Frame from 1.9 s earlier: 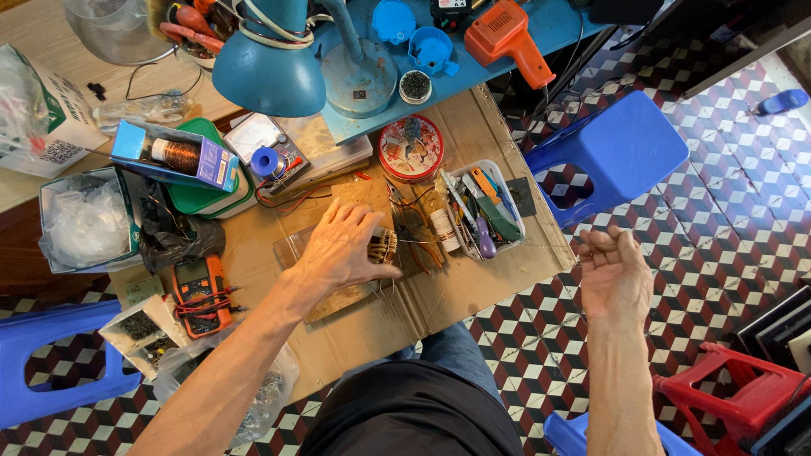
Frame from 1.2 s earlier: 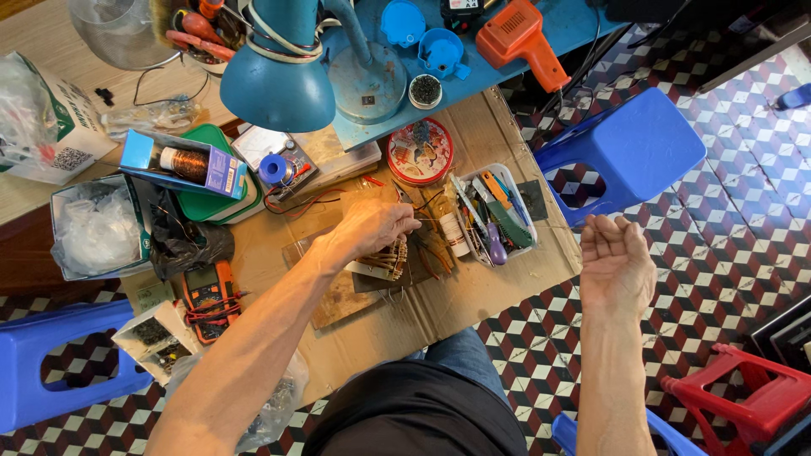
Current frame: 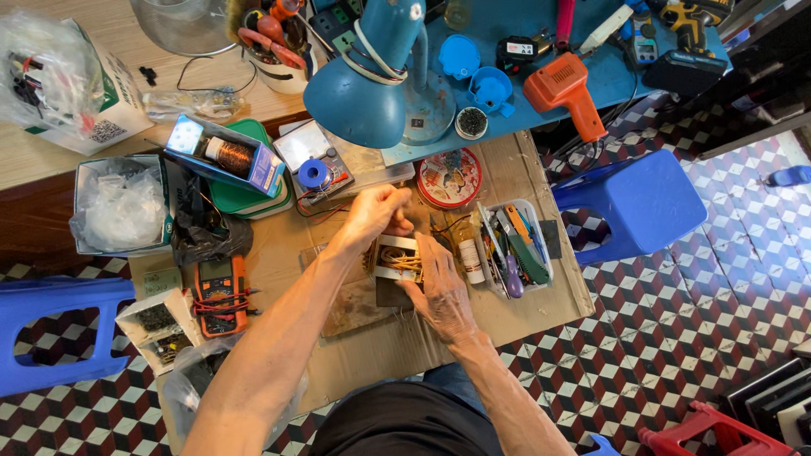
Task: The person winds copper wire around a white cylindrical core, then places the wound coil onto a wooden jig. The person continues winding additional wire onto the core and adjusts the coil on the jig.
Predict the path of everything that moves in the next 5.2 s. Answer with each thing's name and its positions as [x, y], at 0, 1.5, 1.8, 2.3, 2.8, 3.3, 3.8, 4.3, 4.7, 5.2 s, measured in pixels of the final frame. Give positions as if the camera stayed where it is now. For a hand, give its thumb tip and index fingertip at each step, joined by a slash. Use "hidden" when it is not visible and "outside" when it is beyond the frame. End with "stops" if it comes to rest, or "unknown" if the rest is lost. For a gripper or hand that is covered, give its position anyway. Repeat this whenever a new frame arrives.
thin copper wire strand: hidden hidden [425, 288] [463, 291] [500, 303] [514, 272] [533, 272] [572, 275] [537, 270] [533, 262]
left hand: [417, 181]/[416, 198] [376, 281]/[396, 234] [382, 264]/[389, 244] [384, 266]/[389, 246] [447, 285]/[449, 259] [492, 275]/[495, 268] [489, 274]/[487, 269] [567, 280]/[565, 276] [487, 268]/[486, 263] [464, 257]/[465, 251]
right hand: [402, 285]/[422, 235] [399, 279]/[394, 268] [429, 301]/[418, 294] [500, 315]/[492, 305] [536, 309]/[526, 300] [539, 279]/[527, 272] [586, 271]/[577, 258] [592, 277]/[577, 265] [587, 275]/[575, 264] [594, 268]/[584, 254]

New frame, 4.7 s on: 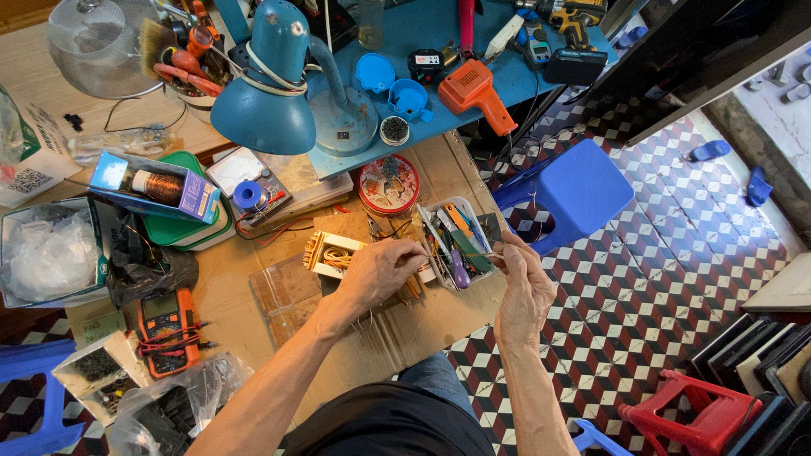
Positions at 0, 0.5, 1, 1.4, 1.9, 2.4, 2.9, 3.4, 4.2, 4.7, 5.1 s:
cream bobbin with copper coil: [335, 256] [335, 256] [329, 252] [350, 263] [350, 263] [342, 262] stops
thin copper wire strand: [466, 255] [463, 248] [457, 242] [444, 233] [406, 223] hidden hidden hidden [303, 225] [306, 225] [319, 234]
left hand: [422, 260]/[422, 256] [402, 254]/[404, 249] [393, 245]/[394, 231] [400, 234]/[381, 232] [400, 215]/[387, 232] [412, 204]/[404, 211] [352, 193]/[341, 187] [336, 221]/[322, 221] [301, 228]/[316, 227] [283, 222]/[299, 232] [274, 247]/[287, 256]
right hand: [509, 252]/[499, 244] [514, 244]/[505, 234] [514, 235]/[503, 234] [502, 231]/[486, 229] [451, 252]/[436, 256] [336, 281]/[374, 235] [340, 285]/[358, 237] [341, 256]/[362, 227] [325, 209]/[312, 213] [336, 204]/[321, 210] [358, 210]/[344, 215]

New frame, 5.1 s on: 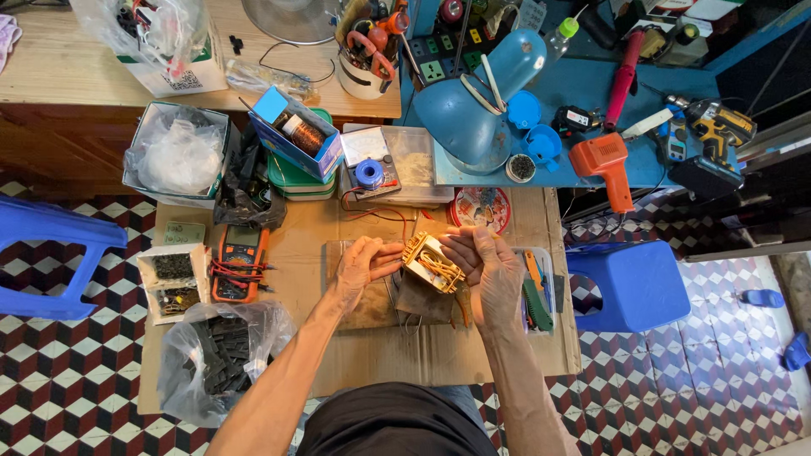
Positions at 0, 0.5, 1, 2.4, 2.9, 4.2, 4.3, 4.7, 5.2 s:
thin copper wire strand: [432, 236] [451, 282] [459, 307] [463, 435] [477, 452] [546, 404] [542, 401] [545, 403] [581, 419]
left hand: [383, 230]/[388, 242] [388, 285]/[383, 287] [408, 308]/[398, 306] [439, 284]/[420, 247] [436, 281]/[417, 250] [426, 236]/[426, 248] [427, 241]/[425, 252] [434, 247]/[426, 255] [424, 246]/[407, 266]
right hand: [484, 230]/[465, 229] [509, 273]/[484, 276] [546, 298]/[519, 306] [503, 439]/outside [537, 450]/outside [615, 396]/[593, 418] [612, 394]/[592, 417] [608, 399]/[589, 417] [597, 419]/[581, 433]

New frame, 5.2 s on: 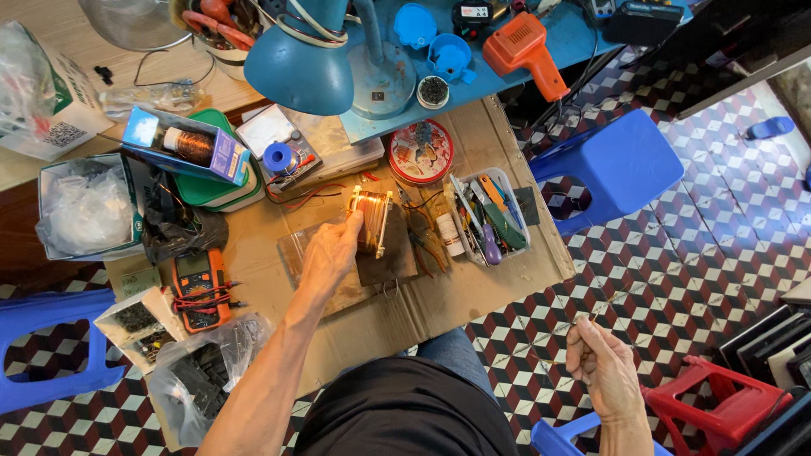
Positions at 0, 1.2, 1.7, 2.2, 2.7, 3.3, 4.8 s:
white tube with copper windings: [450, 234] [449, 233] [454, 290] [410, 395] [305, 361] [304, 356] [486, 351]
thin copper wire strand: [570, 324] hidden hidden hidden hidden hidden [496, 317]
crumpled yellowish tape scrap: hidden [441, 210] [444, 248] [447, 286] [391, 285] [405, 325] [497, 327]
left hand: [358, 213]/[356, 237] [437, 228]/[456, 241] [438, 284]/[437, 284] [404, 397]/[391, 379] [293, 371]/[283, 350] [307, 364]/[288, 337] [473, 356]/[474, 339]
right hand: [585, 320]/[573, 338] [582, 389]/[574, 402] [617, 375]/[610, 369] [501, 333]/[477, 312] [450, 275]/[437, 257] [420, 342]/[426, 296] [526, 299]/[507, 303]

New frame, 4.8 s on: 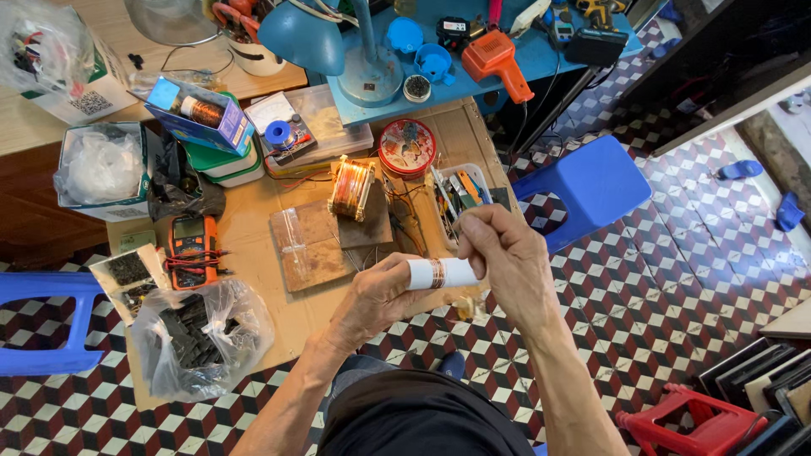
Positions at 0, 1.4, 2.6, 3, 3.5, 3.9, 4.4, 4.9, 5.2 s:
white tube with copper windings: [438, 274] [466, 239] [450, 302] [471, 253] [479, 262] [503, 227] [458, 204] [404, 211] [367, 209]
crumpled yellowish tape scrap: [466, 305] [453, 294] [495, 257] [501, 277] [503, 280] [487, 263] [463, 236] [426, 230] [409, 235]
left hand: [430, 290]/[432, 273] [443, 238]/[458, 239] [441, 294]/[449, 282] [462, 253]/[444, 225] [475, 266]/[469, 247] [501, 241]/[495, 216] [461, 214]/[455, 186] [397, 217]/[398, 195] [351, 215]/[359, 195]
right hand: [470, 220]/[456, 227] [473, 269]/[460, 274] [491, 270]/[481, 277] [503, 272]/[498, 279] [511, 294]/[508, 297] [541, 283]/[540, 261] [548, 230]/[519, 222] [438, 253]/[428, 218] [416, 247]/[411, 252]

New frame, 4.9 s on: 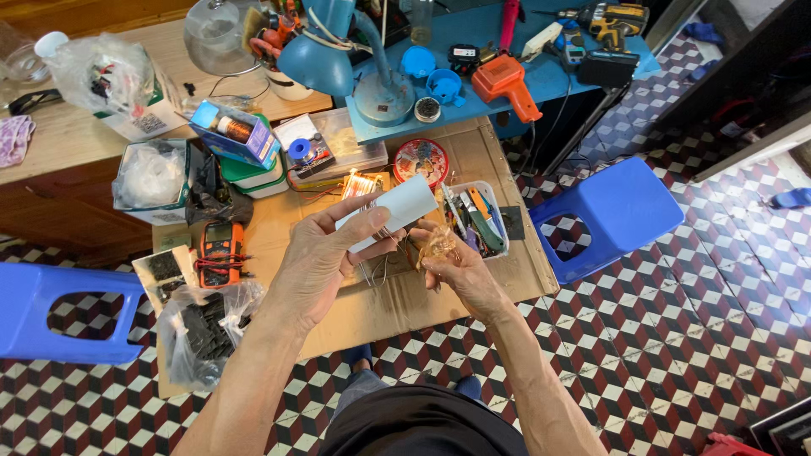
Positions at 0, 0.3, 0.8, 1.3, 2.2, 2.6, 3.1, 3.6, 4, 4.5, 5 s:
white tube with copper windings: [387, 213] [351, 209] [263, 180] [199, 182] [331, 204] [366, 215] [409, 268] [400, 222] [384, 230] [379, 276] [364, 274]
thin copper wire strand: hidden hidden [360, 237] [330, 237] [351, 238] [380, 248] [416, 239] [405, 248] [403, 245] [400, 241] [396, 237]
crumpled yellowish tape scrap: [436, 244] [417, 248] [431, 257] [442, 263] hidden hidden hidden hidden hidden hidden hidden
left hand: [375, 216]/[385, 199] [332, 212]/[348, 197] [236, 184]/[256, 167] [171, 187]/[190, 175] [324, 213]/[328, 193] [344, 214]/[360, 200] [408, 280]/[404, 255] [379, 225]/[388, 213] [380, 237]/[373, 223] [363, 282]/[368, 258] [357, 290]/[358, 258]
right hand: [431, 260]/[425, 227] [415, 255]/[411, 260] [428, 252]/[425, 255] [442, 245]/[436, 248] [365, 252]/[358, 247] [405, 249]/[399, 261] [431, 224]/[436, 227] [421, 250]/[416, 263] [398, 249]/[408, 256] [395, 259]/[393, 253] [454, 212]/[440, 207]

